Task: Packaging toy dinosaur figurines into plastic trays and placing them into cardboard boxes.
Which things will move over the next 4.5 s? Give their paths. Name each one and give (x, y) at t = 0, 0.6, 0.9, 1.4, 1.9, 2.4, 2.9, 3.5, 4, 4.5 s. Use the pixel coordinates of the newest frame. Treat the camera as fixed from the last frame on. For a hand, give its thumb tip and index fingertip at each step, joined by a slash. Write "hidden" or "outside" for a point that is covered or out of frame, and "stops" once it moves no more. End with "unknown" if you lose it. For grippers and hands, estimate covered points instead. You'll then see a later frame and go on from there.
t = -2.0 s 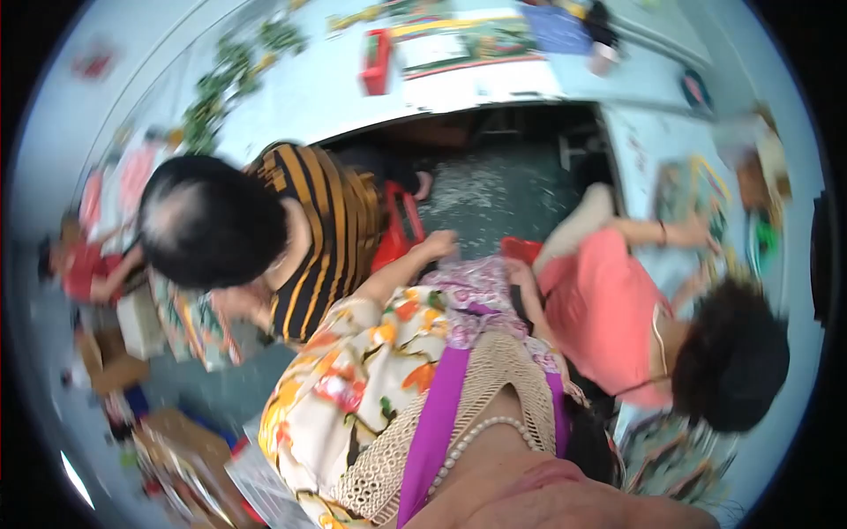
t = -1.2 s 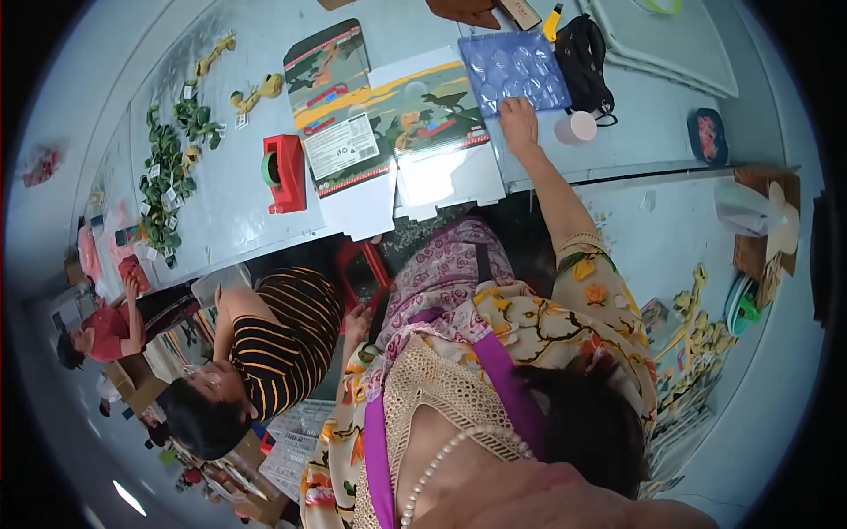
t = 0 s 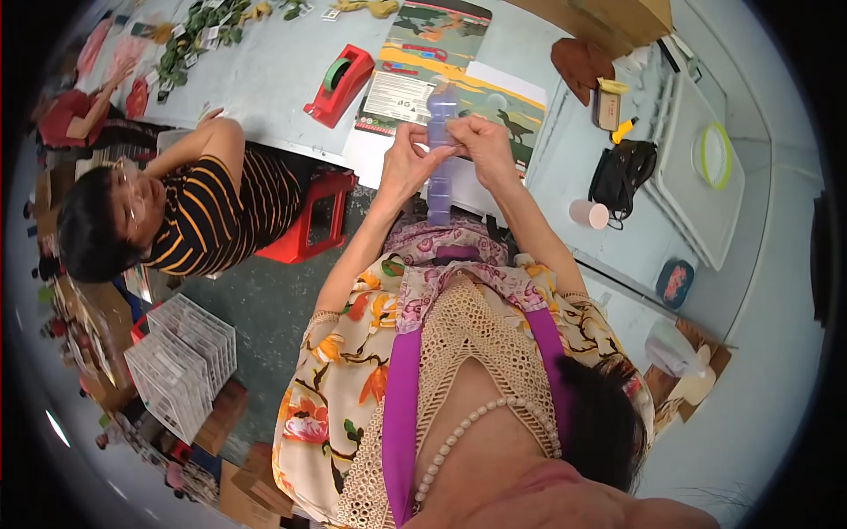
stack of clear plastic trays: (442, 152) (387, 145) (392, 134) (417, 114) (423, 117) (426, 115) (426, 119) (422, 116) (488, 46) (448, 71)
clear plastic tray: hidden hidden (408, 131) (502, 86) (513, 61) stops
left hand: (447, 149)/(428, 138) (391, 153)/(377, 139) (375, 124)/(369, 113) (402, 111)/(382, 91) (413, 120)/(391, 97) (415, 117)/(396, 95) (416, 114)/(400, 94) (421, 111)/(404, 91) (477, 74)/(466, 48) (456, 76)/(445, 49)
right hand: (450, 123)/(445, 129) (414, 125)/(411, 131) (473, 97)/(468, 108) (497, 73)/(506, 79) (408, 97)/(406, 100) (412, 95)/(407, 98) (418, 93)/(411, 100) (421, 97)/(416, 102) (489, 59)/(481, 64) (462, 65)/(464, 73)

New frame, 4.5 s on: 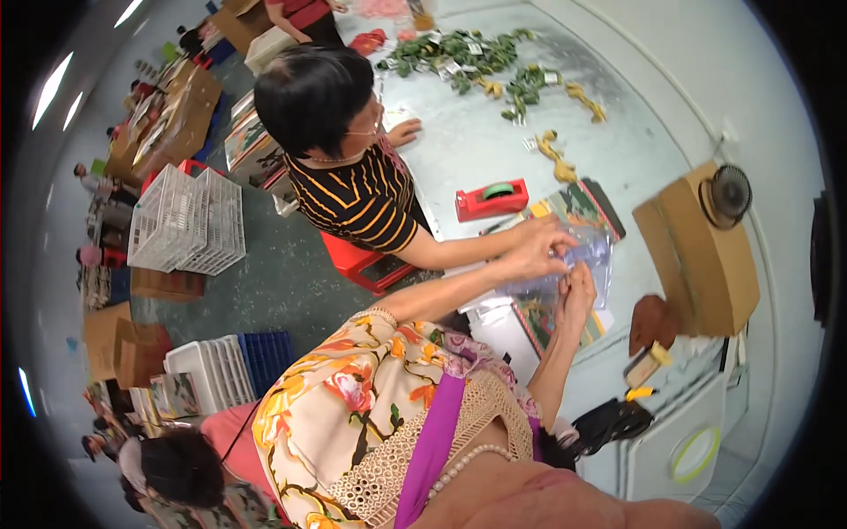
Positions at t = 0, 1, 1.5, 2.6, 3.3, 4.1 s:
stack of clear plastic trays: (562, 262) (555, 256) (582, 259) (603, 161) stops
clear plastic tray: hidden hidden hidden (572, 308) (447, 267) (458, 277)
left hand: (564, 269)/(574, 245) (552, 267)/(562, 243) (560, 280)/(574, 253) (543, 259)/(552, 272) (413, 248)/(412, 250) (439, 271)/(437, 270)
right hand: (575, 264)/(570, 271) (565, 260)/(559, 266) (576, 267)/(566, 270) (619, 363)/(617, 358) (566, 202)/(565, 200) (540, 119)/(558, 110)

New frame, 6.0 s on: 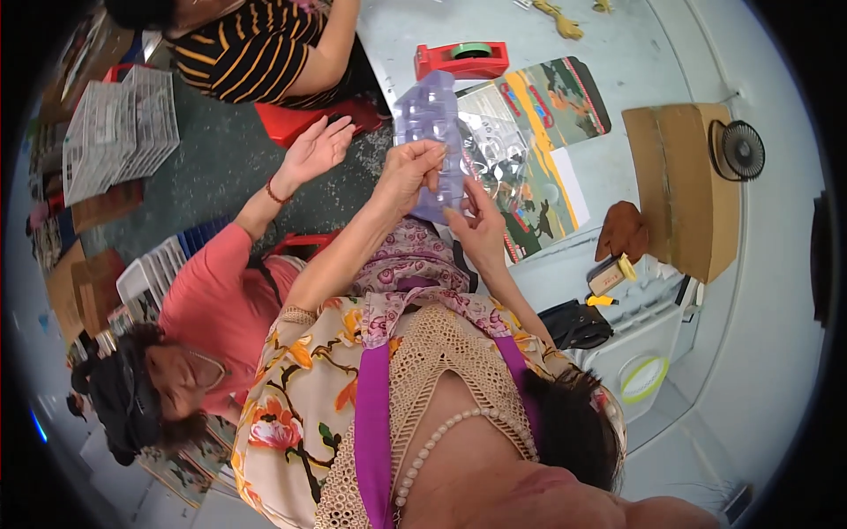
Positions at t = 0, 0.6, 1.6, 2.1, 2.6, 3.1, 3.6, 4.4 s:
stack of clear plastic trays: (429, 143) (418, 176) (360, 220) (357, 222) (361, 219) (395, 193) (478, 167) (370, 197)
clear plastic tray: hidden hidden hidden hidden hidden (322, 237) (296, 244) (270, 389)
left hand: (441, 149)/(446, 156) (412, 219)/(412, 220) (375, 225)/(385, 228) (367, 226)/(377, 233) (374, 217)/(375, 230) (317, 235)/(330, 239) (256, 245)/(258, 252) (401, 213)/(398, 198)
right hand: (447, 209)/(463, 175) (404, 234)/(421, 223) (383, 247)/(371, 242) (379, 246)/(373, 247) (384, 231)/(378, 219) (442, 190)/(434, 183) (517, 180)/(507, 173) (421, 219)/(414, 195)

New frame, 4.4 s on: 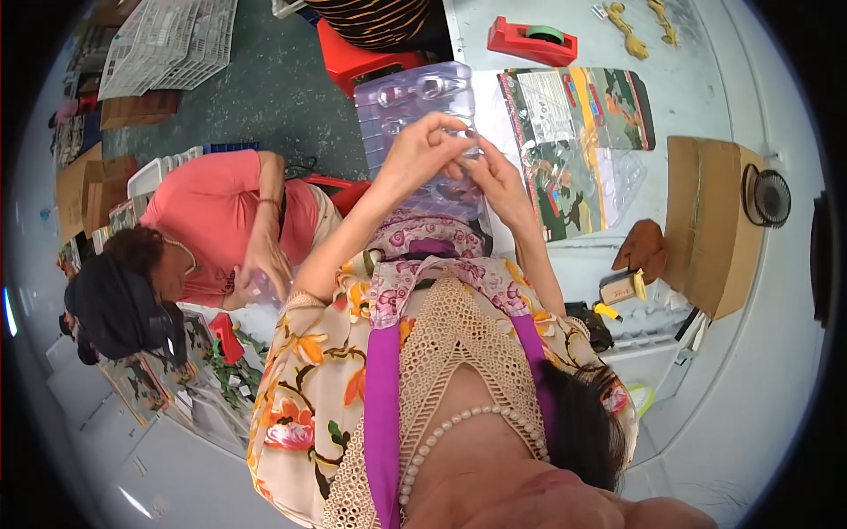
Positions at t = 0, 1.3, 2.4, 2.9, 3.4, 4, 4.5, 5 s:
stack of clear plastic trays: (418, 139) (437, 132) (420, 104) (377, 117) (432, 74) (483, 125) outside (314, 102)
clear plastic tray: (549, 122) (549, 122) (549, 122) (549, 122) (566, 111) hidden hidden hidden
clear plastic tray: (606, 183) (606, 183) (606, 183) (606, 183) (606, 183) (606, 183) (608, 184) (636, 187)
clear plastic tray: hidden hidden (623, 116) (627, 94) stops
left hand: (459, 140)/(458, 128) (476, 139)/(476, 148) (360, 91)/(359, 94) (308, 75)/(310, 79) (362, 25)/(367, 33) (463, 94)/(460, 98) outside (280, 94)/(279, 88)
right hand: (472, 158)/(468, 138) (483, 162)/(482, 150) (567, 134)/(584, 117) (495, 170)/(489, 149) (557, 154)/(573, 133) (491, 158)/(506, 133) (606, 203)/(618, 211) (637, 213)/(640, 212)

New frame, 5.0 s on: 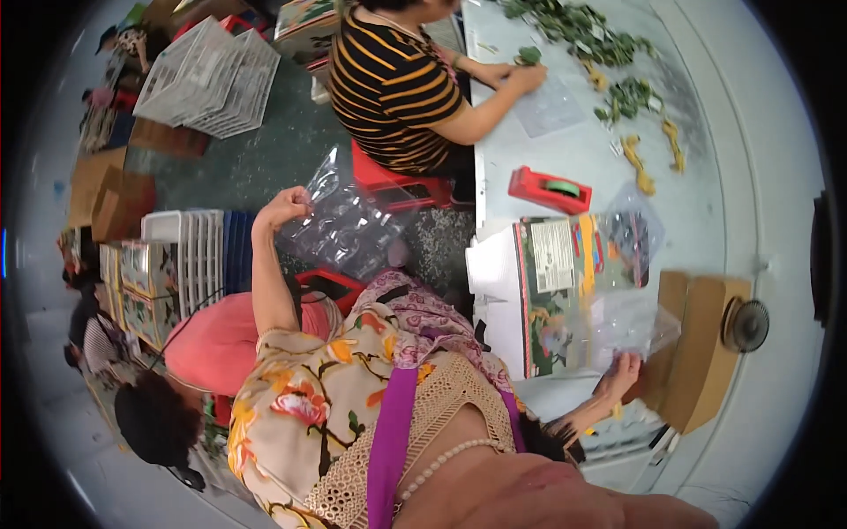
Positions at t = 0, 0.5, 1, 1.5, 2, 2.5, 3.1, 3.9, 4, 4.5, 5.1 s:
stack of clear plastic trays: (341, 225) (316, 222) (260, 173) (221, 67) outside outside outside outside outside outside outside
clear plastic tray: (622, 331) hidden hidden hidden hidden hidden hidden hidden hidden hidden outside
left hand: (311, 209)/(311, 202) (309, 230)/(306, 232) (260, 205)/(256, 209) (201, 78)/(198, 82) outside outside outside outside outside outside outside
right hand: (620, 352)/(623, 350) (326, 196)/(329, 190) (259, 124)/(262, 126) (234, 42)/(238, 40) outside outside outside outside outside outside outside

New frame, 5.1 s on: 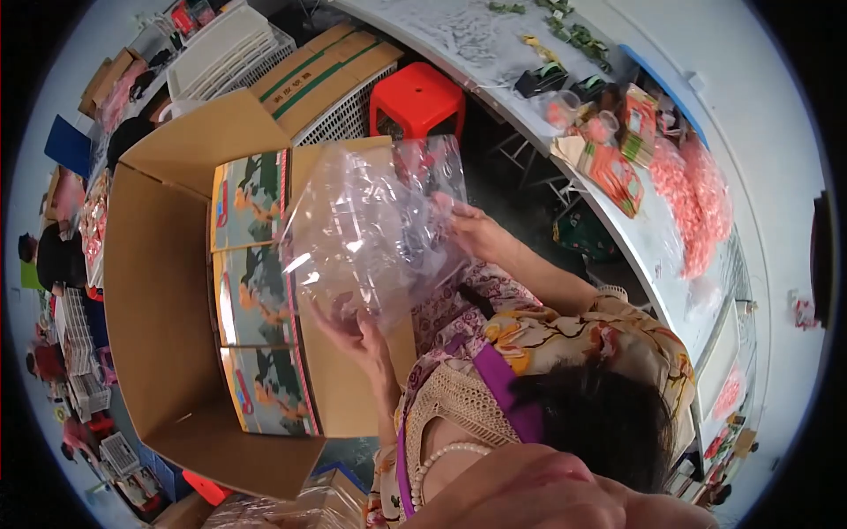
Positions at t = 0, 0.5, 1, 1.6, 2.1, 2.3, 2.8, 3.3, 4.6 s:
stack of clear plastic trays: (364, 231) (388, 54) (449, 6) stops
clear plastic tray: (426, 192) (461, 42) (505, 49) stops
green toy dinosaur: hidden (496, 14) (496, 14) (496, 14) (517, 15) (516, 25) (537, 40) (507, 50) (498, 50)
left hand: (362, 308)/(310, 297) (392, 59)/(356, 50) outside (416, 6)/(418, 4) (513, 17)/(511, 11) (518, 10)/(527, 20) (497, 34)/(498, 27) (485, 50)/(492, 41) (490, 43)/(496, 40)
right hand: (450, 218)/(437, 196) (510, 54)/(503, 56) (514, 54)/(518, 64) (524, 58)/(538, 55) (523, 52)/(534, 53) (530, 20)/(538, 24) (525, 25)/(529, 25) (500, 36)/(505, 32) (495, 37)/(499, 33)

